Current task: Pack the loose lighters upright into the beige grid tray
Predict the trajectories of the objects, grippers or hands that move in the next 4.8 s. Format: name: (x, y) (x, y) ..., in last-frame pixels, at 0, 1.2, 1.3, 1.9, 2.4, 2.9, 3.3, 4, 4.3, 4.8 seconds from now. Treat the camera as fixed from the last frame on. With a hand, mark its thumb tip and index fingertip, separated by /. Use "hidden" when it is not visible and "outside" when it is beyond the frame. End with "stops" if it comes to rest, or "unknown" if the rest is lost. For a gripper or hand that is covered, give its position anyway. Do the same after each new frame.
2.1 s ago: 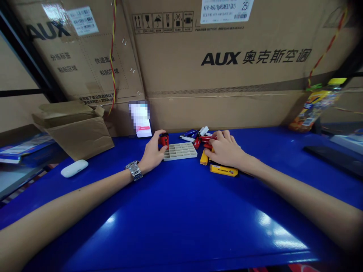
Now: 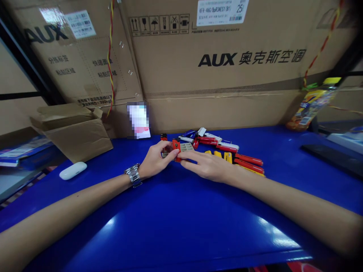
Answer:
red lighter: (176, 150) (163, 149) (163, 151) (164, 148) (161, 141) (164, 146) stops
left hand: (177, 150)/(175, 149) (173, 147)/(162, 156) (172, 148)/(162, 156) (172, 146)/(164, 152) (162, 137)/(161, 137) (163, 143)/(161, 146) (163, 143)/(160, 147) (165, 142)/(161, 144) (165, 144)/(162, 144) (164, 149)/(163, 142)
right hand: (187, 165)/(179, 164) (188, 168)/(185, 170) (188, 168)/(185, 170) (188, 168)/(185, 169) (187, 169)/(182, 168) (188, 169)/(183, 169) (189, 164)/(186, 166) (217, 139)/(212, 139) (217, 138)/(210, 137) (214, 146)/(214, 146)

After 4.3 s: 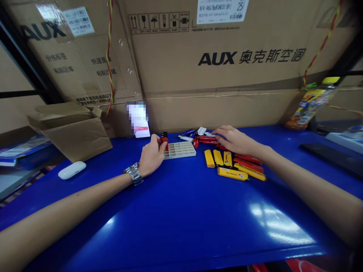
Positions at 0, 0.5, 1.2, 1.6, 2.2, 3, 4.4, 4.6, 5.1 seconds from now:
red lighter: (248, 158) (248, 158) (248, 158) (248, 158) (248, 158) (250, 158) (166, 142) (160, 146) (158, 148)
white lighter: (202, 131) (202, 131) (202, 131) (228, 136) stops
left hand: (165, 143)/(162, 143) (164, 148)/(163, 141) (164, 148)/(164, 142) (165, 149)/(164, 141) (165, 149)/(164, 142) (164, 149)/(163, 141) (168, 142)/(169, 149) (161, 135)/(160, 153) (158, 136)/(159, 153)
right hand: (217, 137)/(210, 136) (214, 145)/(214, 145) (224, 137)/(217, 141) (234, 135)/(232, 140) (225, 137)/(221, 138) (248, 157)/(243, 152) (194, 158)/(192, 160) (194, 160)/(191, 162) (195, 162)/(192, 164)

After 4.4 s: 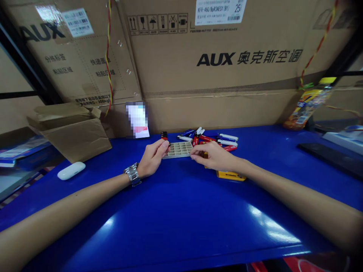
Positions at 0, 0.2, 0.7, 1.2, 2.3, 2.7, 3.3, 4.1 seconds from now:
red lighter: (165, 142) (159, 147) (157, 148) (158, 149) (161, 142) (163, 143) stops
red lighter: (248, 165) (248, 165) (248, 165) (248, 165) (248, 165) (248, 165) (248, 165) (228, 149)
left hand: (167, 142)/(168, 149) (160, 135)/(159, 154) (157, 136)/(158, 153) (157, 140)/(159, 155) (162, 139)/(162, 138) (161, 140)/(161, 142) (168, 147)/(163, 145) (168, 147)/(162, 145)
right hand: (193, 158)/(191, 160) (193, 160)/(190, 162) (194, 162)/(191, 164) (194, 163)/(190, 163) (193, 163)/(189, 162) (193, 163)/(190, 162) (210, 147)/(213, 150) (228, 149)/(230, 151)

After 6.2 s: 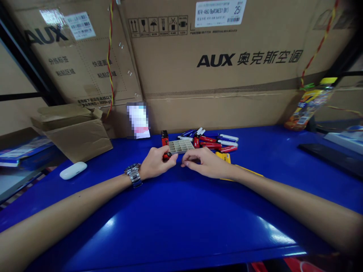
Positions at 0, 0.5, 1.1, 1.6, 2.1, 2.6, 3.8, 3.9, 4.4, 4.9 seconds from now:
beige grid tray: (179, 147) (179, 147) (179, 147) (179, 147) (179, 147) (179, 148) (180, 147) (180, 148) (189, 154) (189, 154)
red lighter: (167, 156) (167, 155) (167, 153) (164, 144) (164, 145) (163, 146) (164, 144) (165, 144) (174, 149) (174, 150)
red lighter: (211, 146) (211, 146) (211, 146) (211, 146) (211, 146) (211, 146) (209, 142) (208, 139) stops
left hand: (176, 154)/(168, 160) (173, 156)/(168, 160) (176, 153)/(168, 155) (167, 140)/(166, 142) (165, 143)/(165, 137) (163, 144)/(165, 136) (172, 146)/(162, 133) (171, 146)/(163, 134) (181, 154)/(174, 138) (181, 154)/(175, 138)
right hand: (187, 164)/(184, 166) (187, 165)/(184, 167) (187, 165)/(183, 166) (187, 165)/(183, 167) (187, 165)/(183, 167) (187, 165)/(183, 167) (207, 144)/(207, 144) (207, 139)/(207, 138) (200, 135)/(210, 145) (197, 138)/(209, 148)

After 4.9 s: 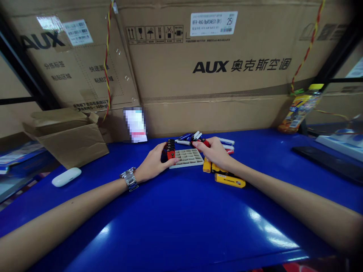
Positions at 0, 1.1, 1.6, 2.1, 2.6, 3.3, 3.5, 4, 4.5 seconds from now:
red lighter: (203, 144) (185, 143) (179, 145) stops
right hand: (193, 142)/(205, 153) (178, 140)/(181, 142) (178, 146)/(177, 145) (196, 142)/(197, 146) (193, 145)/(198, 144) (192, 136)/(195, 143) (188, 138)/(190, 141) (191, 136)/(201, 142) (190, 140)/(198, 146)

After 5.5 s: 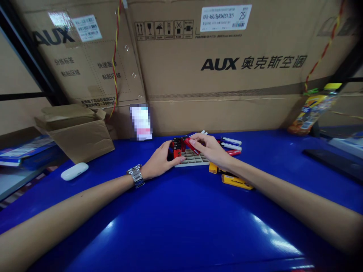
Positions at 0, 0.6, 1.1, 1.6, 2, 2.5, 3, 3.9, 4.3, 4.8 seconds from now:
red lighter: (192, 145) (185, 146) (184, 148) (184, 149) (185, 148) (185, 148) (185, 148) (185, 148) (185, 148) hidden
red lighter: (219, 142) (219, 142) (210, 139) (212, 142) (209, 135) (213, 134) (210, 142) (209, 143) (206, 144) (188, 148)
left hand: (184, 158)/(178, 141) (185, 162)/(182, 140) (185, 166)/(182, 138) stops
right hand: (190, 140)/(189, 143) (188, 145)/(187, 149) (205, 136)/(206, 141) (210, 143)/(213, 143) (204, 139)/(204, 135) (214, 121)/(208, 137) (207, 131)/(209, 147) (206, 133)/(208, 147) (202, 130)/(202, 145) (190, 146)/(191, 149)

